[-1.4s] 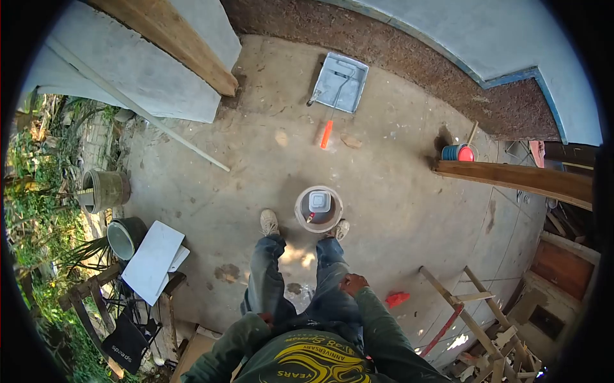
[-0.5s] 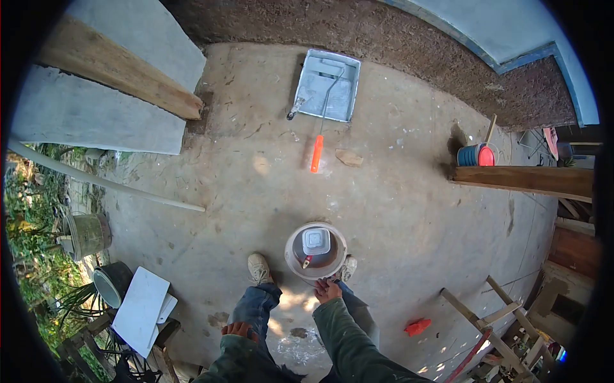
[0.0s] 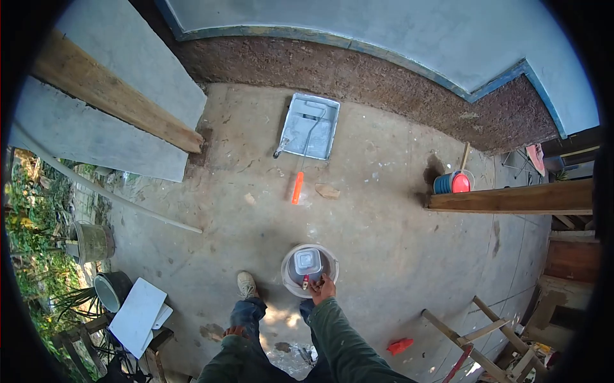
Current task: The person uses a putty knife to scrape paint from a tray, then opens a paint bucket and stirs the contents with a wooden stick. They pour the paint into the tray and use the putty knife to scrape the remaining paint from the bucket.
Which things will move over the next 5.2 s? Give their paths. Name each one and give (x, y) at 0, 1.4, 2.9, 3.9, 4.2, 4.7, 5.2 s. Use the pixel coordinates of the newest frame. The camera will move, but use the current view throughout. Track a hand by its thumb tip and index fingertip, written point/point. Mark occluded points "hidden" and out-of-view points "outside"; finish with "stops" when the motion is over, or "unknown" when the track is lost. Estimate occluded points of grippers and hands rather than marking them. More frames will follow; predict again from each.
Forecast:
grey-brown plastic pail: (310, 271) (404, 218) stops
paint roller with orange handle: (305, 151) (305, 151) (305, 151) (304, 153) (312, 153) (328, 166) (331, 164)
putty knife with black handle: (282, 146) (282, 146) (282, 146) (282, 145) (286, 148) (299, 159) (300, 159)
left hand: (253, 338)/(249, 328) (319, 295)/(312, 280) (269, 313)/(265, 310) (279, 146)/(274, 145) (285, 152)/(281, 152) (300, 163)/(294, 164) (301, 163)/(294, 163)
right hand: (325, 273)/(321, 278) (414, 217)/(414, 219) (389, 302)/(392, 303) (296, 181)/(301, 183) (305, 178)/(308, 181) (336, 197)/(336, 199) (345, 209)/(343, 197)

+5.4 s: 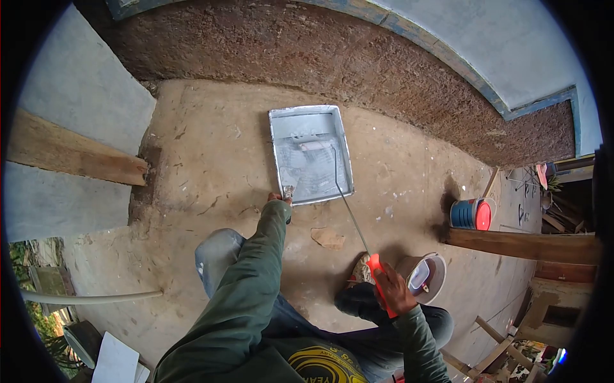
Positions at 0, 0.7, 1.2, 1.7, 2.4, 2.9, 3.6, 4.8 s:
paint roller with orange handle: (350, 214) (360, 224) (354, 208) (359, 219) (357, 212) (361, 221) (366, 214) (367, 237)
right hand: (375, 287)/(373, 274) (392, 281)/(386, 282) (385, 262)/(380, 262) (388, 270)/(384, 267) (386, 261)/(380, 263) (393, 268)/(389, 270) (405, 283)/(400, 267) (405, 297)/(402, 288)

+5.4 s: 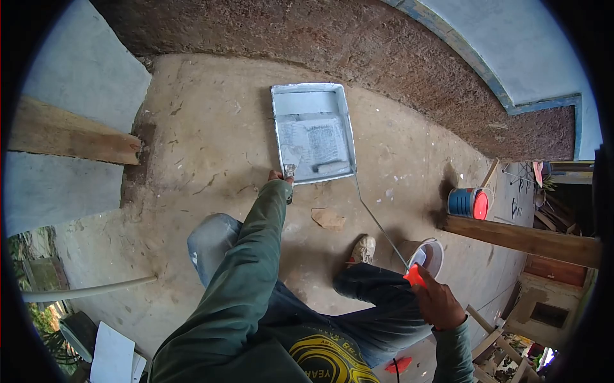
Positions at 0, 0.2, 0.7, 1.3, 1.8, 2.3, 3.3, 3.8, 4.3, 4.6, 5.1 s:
paint roller with orange handle: (377, 223) (372, 199) (373, 207) (371, 193) (372, 195) (379, 195) (388, 208) (388, 211) (394, 203) (397, 205) (374, 223)
putty knife with black handle: (290, 170) (289, 171) (289, 171) (289, 171) (289, 171) (289, 171) (290, 172) (291, 172) (297, 175) (301, 174) (302, 178)
left hand: (292, 178)/(282, 177) (293, 178)/(282, 177) (292, 178)/(281, 176) (292, 178)/(282, 177) (292, 179)/(282, 177) (292, 179)/(282, 177) (293, 180)/(283, 179) (294, 180)/(283, 178) (299, 180)/(286, 175) (304, 176)/(296, 177) (303, 183)/(293, 180)
right hand: (417, 289)/(416, 279) (406, 262)/(403, 252) (403, 269)/(403, 253) (406, 253)/(402, 243) (407, 254)/(404, 243) (417, 248)/(417, 233) (437, 249)/(435, 243) (441, 255)/(437, 245) (441, 259)/(439, 248) (438, 267)/(439, 254) (405, 273)/(407, 263)

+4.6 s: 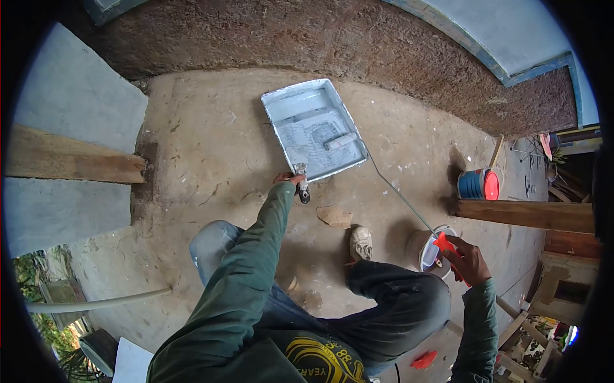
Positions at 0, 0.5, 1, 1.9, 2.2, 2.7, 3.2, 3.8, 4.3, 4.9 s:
paint roller with orange handle: (397, 192) (381, 214) (373, 220) (369, 192) stops
round red lid: (491, 186) (491, 186) (491, 186) (491, 186) (494, 182) (492, 184) (494, 169) (441, 179) stops
left hand: (304, 176)/(297, 177) (305, 183)/(295, 181) (298, 190)/(288, 184) (272, 180)/(264, 175) (267, 184)/(259, 176) (266, 189)/(256, 180) (270, 184)/(262, 180) (267, 185)/(254, 177) (279, 182)/(270, 179) (274, 183)/(262, 179)
right hand: (447, 253)/(447, 239) (418, 264)/(418, 253) (378, 256)/(377, 247) (448, 196)/(444, 195) (484, 181)/(483, 182) (487, 186)/(488, 186) (484, 174)/(487, 174) (459, 168)/(461, 174) (498, 168)/(494, 169) (503, 168)/(500, 172)

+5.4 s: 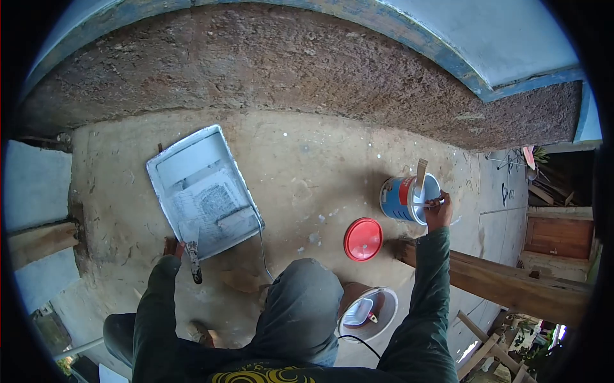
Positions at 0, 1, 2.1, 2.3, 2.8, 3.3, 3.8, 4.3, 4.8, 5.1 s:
blue paint bucket: (410, 198) (315, 167) stops
wooden stirring stick: (420, 181) (420, 181) (348, 170) (355, 170) (356, 159) (361, 170) (368, 170) (350, 176) (345, 171) (361, 154)
left hand: (183, 242)/(176, 233) (178, 240)/(165, 231) (340, 221)/(326, 198) (256, 229)/(246, 212) (207, 224)/(200, 213) (196, 225)/(187, 211) (106, 249)/(98, 220) (151, 256)/(147, 222) (140, 266)/(136, 234) (134, 256)/(128, 222)
right hand: (445, 192)/(442, 198) (315, 180)/(313, 183) (328, 163)/(338, 167) (330, 165)/(337, 166) (330, 163)/(337, 165) (334, 175)/(340, 173) (382, 153)/(376, 160) (358, 149)/(355, 167) (360, 145)/(357, 158) (382, 134)/(379, 148)

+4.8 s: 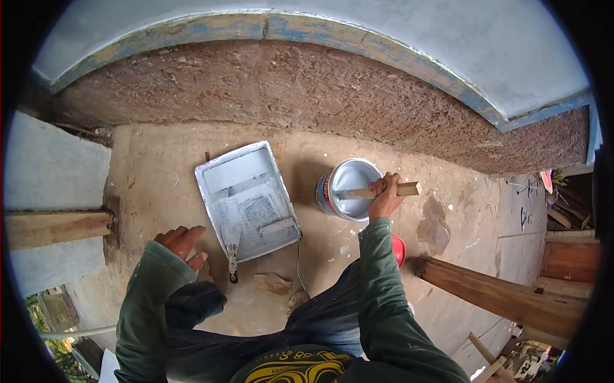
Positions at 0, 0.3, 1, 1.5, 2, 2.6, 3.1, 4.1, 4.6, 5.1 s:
wooden stirring stick: (377, 191) (403, 179) (384, 185) (381, 181) (379, 170) (377, 171) (382, 175) stops
left hand: (199, 258)/(201, 230) (196, 249)/(195, 219) (189, 250)/(190, 221) (187, 254)/(186, 226) (183, 262)/(181, 236) (196, 271)/(192, 244) (209, 248)/(210, 228) (182, 253)/(179, 235) stops
right hand: (394, 171)/(391, 182) (412, 162)/(409, 174) (393, 164)/(391, 176) (393, 161)/(391, 171) (385, 150)/(386, 161) (382, 151)/(384, 163) (390, 151)/(387, 161) (388, 149)/(389, 161) (393, 153)/(393, 166) (386, 152)/(387, 160)

